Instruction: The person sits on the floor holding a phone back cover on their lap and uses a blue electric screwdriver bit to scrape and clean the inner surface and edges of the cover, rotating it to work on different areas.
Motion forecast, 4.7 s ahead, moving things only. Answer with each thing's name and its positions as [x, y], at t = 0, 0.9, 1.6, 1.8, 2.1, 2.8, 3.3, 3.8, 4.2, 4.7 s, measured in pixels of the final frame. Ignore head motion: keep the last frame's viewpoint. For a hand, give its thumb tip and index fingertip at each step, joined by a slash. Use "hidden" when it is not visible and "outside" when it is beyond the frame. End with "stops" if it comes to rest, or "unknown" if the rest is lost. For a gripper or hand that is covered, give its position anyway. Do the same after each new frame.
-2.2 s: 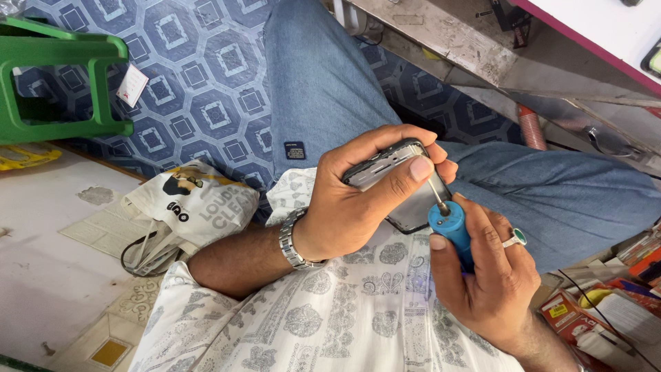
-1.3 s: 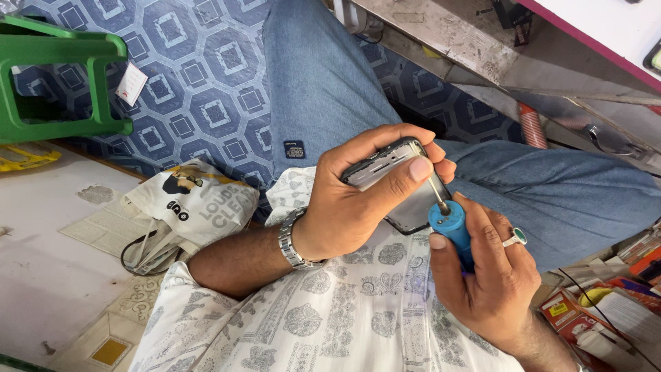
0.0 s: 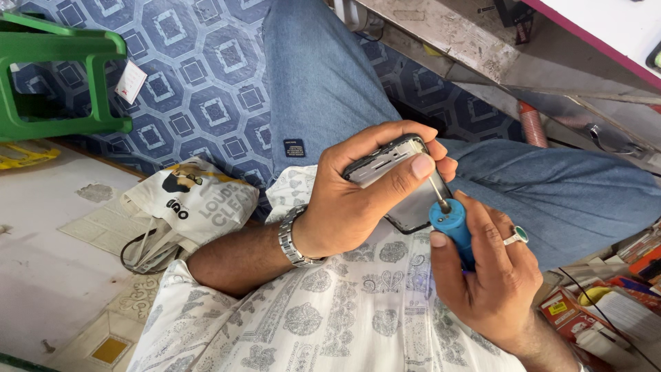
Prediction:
black-rimmed phone cover: [399, 185] [414, 181] [430, 211] [433, 210] [421, 183] [425, 157] [430, 164] [442, 175] [462, 201] [467, 205]
blue electric screwdriver tool: [452, 227] [498, 226] [574, 232] [560, 234] [491, 185] [467, 151] [473, 164] [499, 192] [516, 226] [510, 231]
left hand: [422, 168]/[432, 146] [324, 114]/[416, 128] [372, 174]/[455, 158] [379, 174]/[461, 143] [381, 147]/[443, 116] [397, 114]/[441, 106] [401, 122]/[444, 109] [431, 146]/[463, 117] [430, 168]/[468, 143] [429, 172]/[458, 164]
right hand: [439, 229]/[462, 194] [463, 227]/[489, 199] [569, 240]/[581, 199] [556, 248]/[572, 203] [478, 181]/[498, 152] [459, 159]/[478, 122] [467, 174]/[489, 140] [485, 198]/[521, 160] [498, 230]/[542, 196] [491, 235]/[534, 204]

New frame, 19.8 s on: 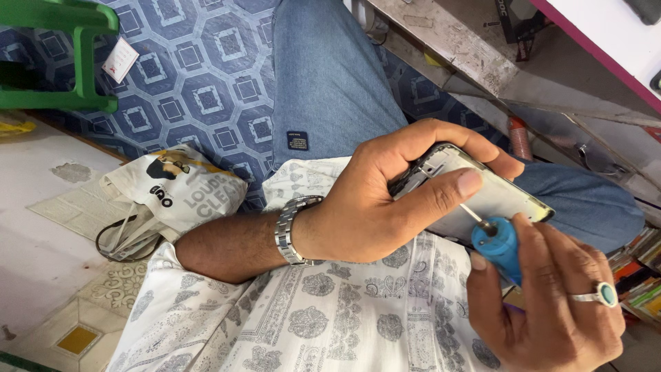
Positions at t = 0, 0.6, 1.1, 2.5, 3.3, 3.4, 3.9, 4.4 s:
black-rimmed phone cover: [469, 198] [469, 199] [470, 197] [439, 206] [441, 202] stops
left hand: [470, 182]/[484, 170] [473, 184]/[486, 171] [474, 188]/[485, 171] [471, 198]/[474, 144] [466, 183]/[481, 146] stops
right hand: [491, 249]/[525, 216] [493, 251]/[527, 221] [489, 251]/[524, 223] [486, 242]/[519, 219] [480, 244]/[515, 223] stops

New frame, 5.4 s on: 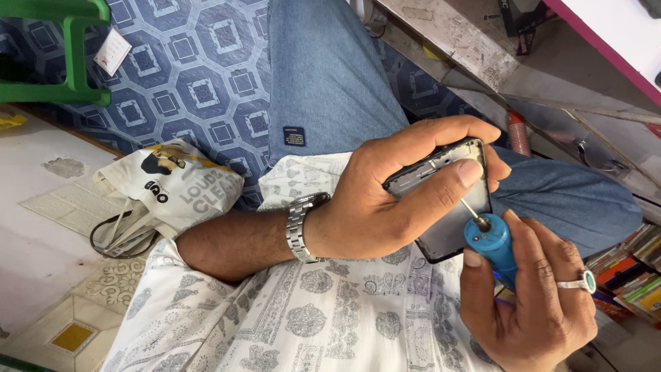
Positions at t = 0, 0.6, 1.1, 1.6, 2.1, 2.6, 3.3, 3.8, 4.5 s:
blue electric screwdriver tool: [492, 243] [497, 240] [480, 242] stops
left hand: [468, 180]/[485, 146] [473, 184]/[486, 141] [463, 178]/[474, 130] stops
right hand: [478, 242]/[514, 221] [480, 242]/[520, 218] [468, 243]/[502, 216] stops

